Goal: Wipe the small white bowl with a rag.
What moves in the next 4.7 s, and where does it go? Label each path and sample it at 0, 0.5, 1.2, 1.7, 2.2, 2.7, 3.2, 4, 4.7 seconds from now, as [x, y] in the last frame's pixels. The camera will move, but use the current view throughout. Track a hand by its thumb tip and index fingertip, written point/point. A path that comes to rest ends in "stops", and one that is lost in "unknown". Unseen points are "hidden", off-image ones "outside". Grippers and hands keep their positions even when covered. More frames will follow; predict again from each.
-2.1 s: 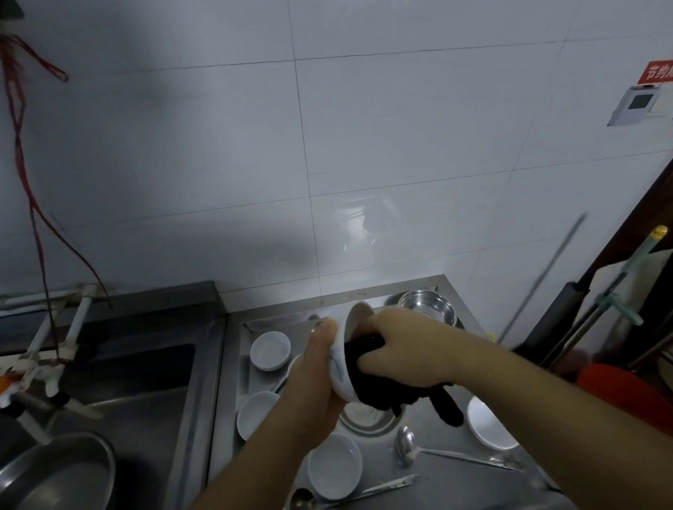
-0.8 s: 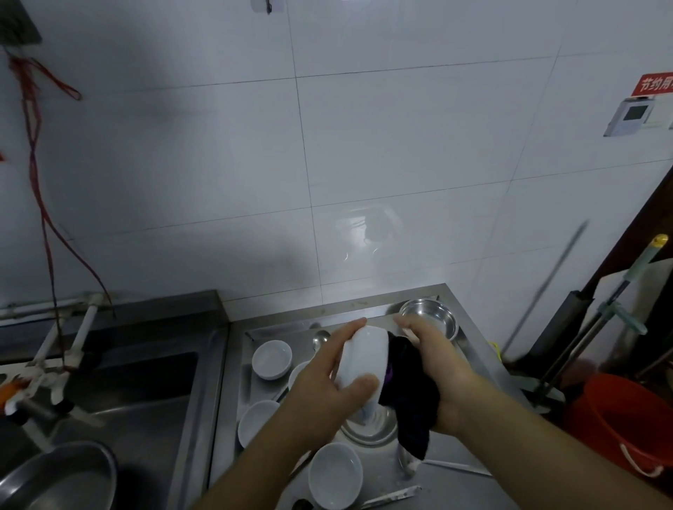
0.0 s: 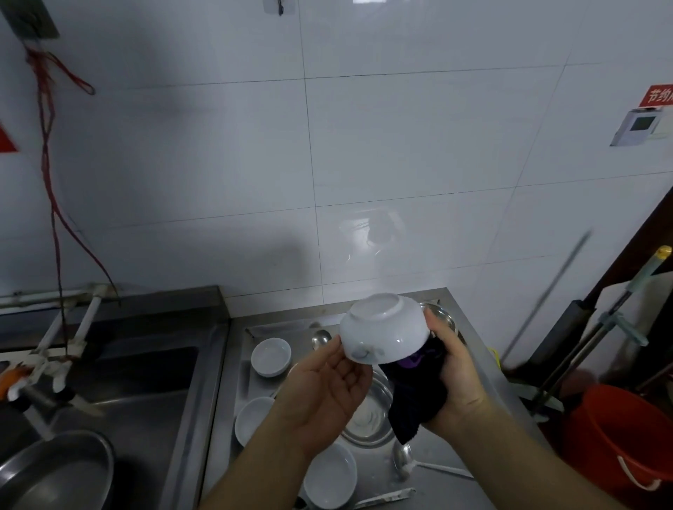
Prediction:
dark rag: [415, 387] [400, 370] [387, 306] [411, 351] [415, 350] [423, 358] [397, 358] [412, 364] [463, 392]
small white bowl: [384, 329] [341, 333] [379, 367] [379, 353] [378, 332] [387, 344] [374, 312] [374, 337] [428, 350]
left hand: [347, 340]/[369, 337] [332, 325]/[337, 315] [366, 366]/[376, 353] [364, 364]/[380, 325] [365, 320]/[372, 301] [362, 337]/[375, 321] [382, 347]/[387, 329] [386, 369]/[385, 366] [396, 363]/[398, 359]
right hand: [417, 311]/[388, 317] [400, 330]/[404, 316] [388, 292]/[384, 281] [405, 308]/[389, 314] [406, 296]/[385, 305] [414, 302]/[399, 315] [412, 317]/[409, 306] [389, 324]/[406, 310] [456, 329]/[454, 333]

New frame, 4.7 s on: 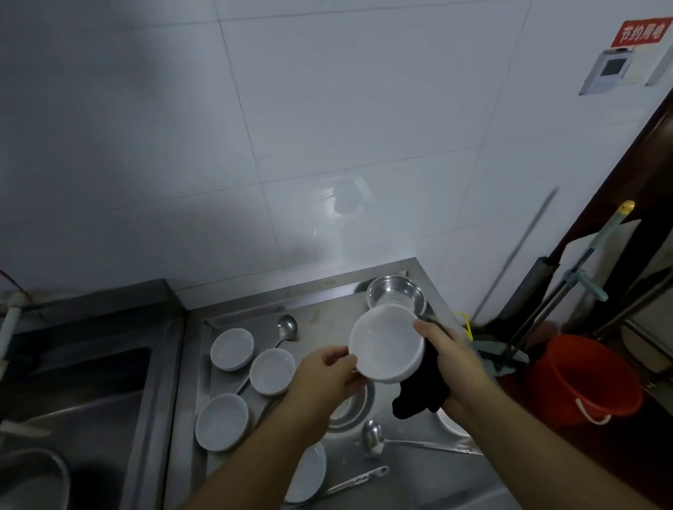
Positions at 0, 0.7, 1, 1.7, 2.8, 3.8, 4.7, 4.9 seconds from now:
dark rag: [423, 387] [459, 329] [446, 327] [450, 334] [462, 368] [305, 377] [328, 425] [315, 418]
small white bowl: [386, 343] [422, 342] [418, 348] [416, 355] [420, 360] stops
small white bowl: [451, 423] [451, 423] [451, 423] [451, 423] [426, 385] [281, 374] [266, 385] [264, 391]
left hand: [353, 358]/[356, 353] [406, 350]/[406, 345] [404, 356]/[404, 352] [401, 370]/[400, 371] [418, 400]/[415, 400] [275, 363]/[308, 355] [257, 370]/[295, 335] [248, 384]/[299, 344]
right hand: [414, 320]/[414, 320] [448, 331]/[448, 318] [440, 336]/[443, 324] [448, 345]/[451, 335] [462, 362]/[456, 354] [291, 393]/[284, 348] [281, 377]/[280, 383] [274, 369]/[264, 397]

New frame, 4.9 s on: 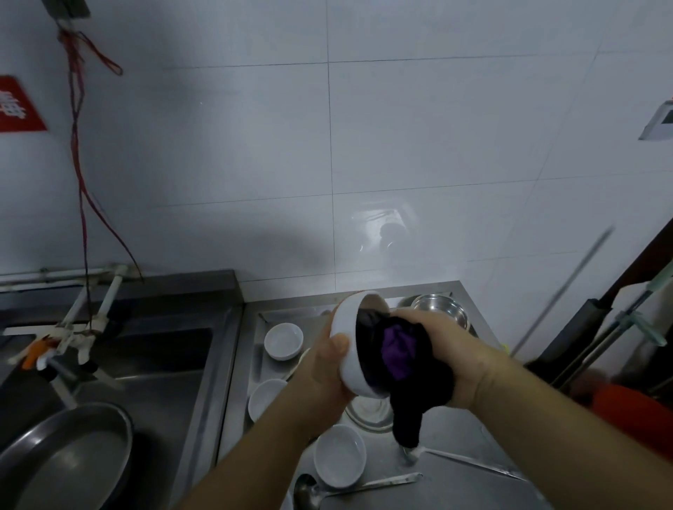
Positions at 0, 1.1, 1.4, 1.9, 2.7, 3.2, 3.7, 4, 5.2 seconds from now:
dark rag: [405, 363] [381, 328] [404, 363] [417, 365] [418, 367] [415, 377] [383, 318] [399, 290] [416, 348]
small white bowl: [357, 343] [361, 341] [365, 331] [377, 349] [389, 315] [355, 313] [387, 375] [392, 346] [391, 312]
left hand: [356, 327]/[376, 319] [361, 323]/[389, 316] [373, 311]/[369, 294] [394, 356]/[378, 299] [350, 324]/[373, 327] [338, 306]/[346, 295] [387, 350]/[394, 321] [383, 345]/[393, 329] [384, 318]/[395, 292]
right hand: [374, 321]/[363, 342] [366, 328]/[358, 293] [374, 330]/[368, 331] [397, 302]/[373, 321] [425, 296]/[396, 307] [408, 323]/[412, 324] [373, 331]/[367, 299] [399, 271]/[391, 264] [412, 285]/[388, 292]

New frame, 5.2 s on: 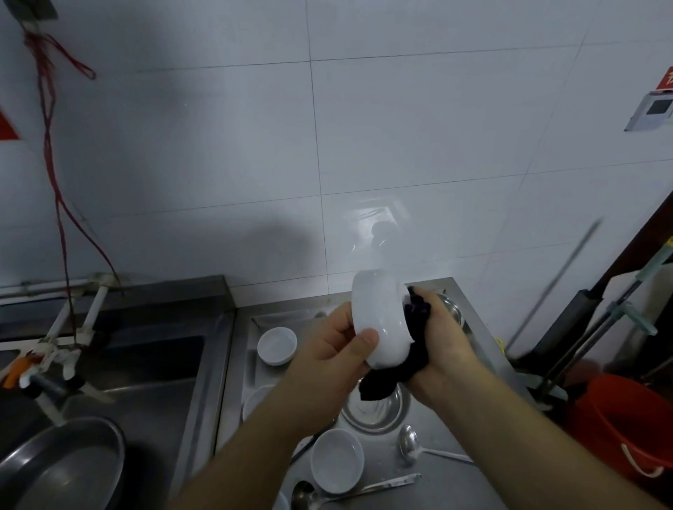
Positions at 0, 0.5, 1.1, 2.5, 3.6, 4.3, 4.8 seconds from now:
dark rag: [408, 352] [419, 355] [412, 348] [476, 383] [500, 348] [486, 349] [505, 356]
small white bowl: [381, 319] [392, 319] [390, 311] [443, 337] [467, 359] [456, 362] [455, 364]
left hand: [373, 326]/[384, 297] [381, 335]/[389, 310] [395, 345]/[403, 332] [402, 333]/[403, 326] [447, 363]/[448, 357] [437, 366]/[439, 362] [435, 369]/[439, 371]
right hand: [402, 288]/[379, 295] [414, 295]/[395, 302] [412, 304]/[400, 305] [480, 327]/[478, 329] [492, 357]/[500, 348] [482, 362]/[485, 348] [498, 367]/[506, 354]

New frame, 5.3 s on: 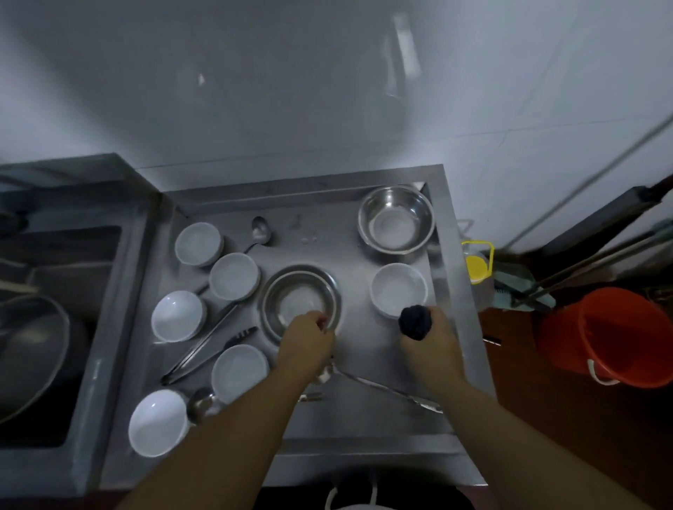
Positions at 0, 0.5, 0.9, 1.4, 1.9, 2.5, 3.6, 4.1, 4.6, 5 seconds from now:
dark rag: [415, 322] [287, 360] [257, 386] [255, 380] [140, 322] outside outside [9, 341] outside [42, 375]
small white bowl: [240, 373] [240, 373] [247, 373] [245, 365] [173, 316] [28, 312] [17, 331] [62, 310] [41, 303] [51, 310]
left hand: [326, 329]/[326, 320] [217, 393]/[221, 375] [217, 375]/[213, 372] [219, 361]/[218, 372] [136, 333]/[161, 326] outside/[45, 290] outside/[28, 301] outside/[52, 275] outside/[45, 276] outside/[33, 263]
right hand: [406, 340]/[414, 326] [289, 379]/[285, 364] [253, 403]/[258, 379] [240, 387]/[257, 375] [131, 338]/[142, 295] outside outside outside outside outside/[28, 331]

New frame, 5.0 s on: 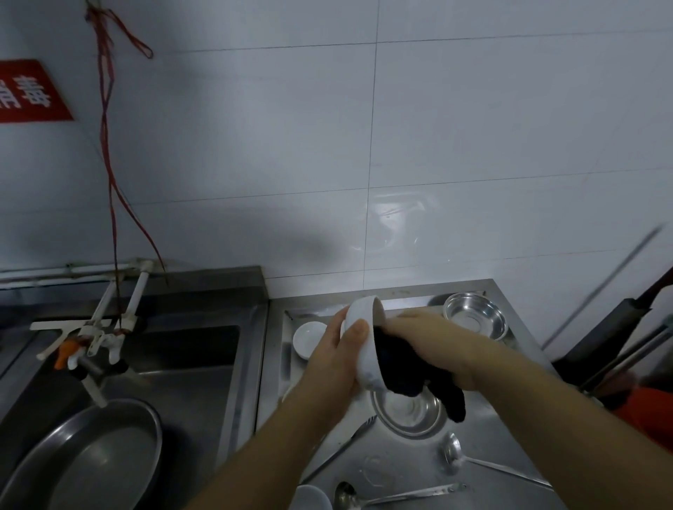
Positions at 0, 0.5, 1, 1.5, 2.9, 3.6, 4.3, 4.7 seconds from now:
dark rag: [410, 370] [410, 371] [408, 365] [369, 298] [415, 324] [416, 333] [424, 302] [432, 308]
small white bowl: [365, 343] [368, 337] [356, 310] [362, 347] [386, 307] [396, 305] [388, 297] [395, 300]
left hand: [373, 312]/[365, 308] [358, 315]/[351, 294] [319, 316]/[341, 310] [362, 327]/[368, 310] [377, 315]/[382, 283] [393, 348]/[402, 315] [396, 329]/[406, 309] [404, 330]/[409, 315]
right hand: [378, 325]/[376, 348] [376, 313]/[362, 327] [392, 301]/[384, 333] [366, 312]/[358, 268] [410, 263]/[393, 275] [411, 276]/[399, 288] [423, 281]/[413, 280] [446, 289]/[437, 282]

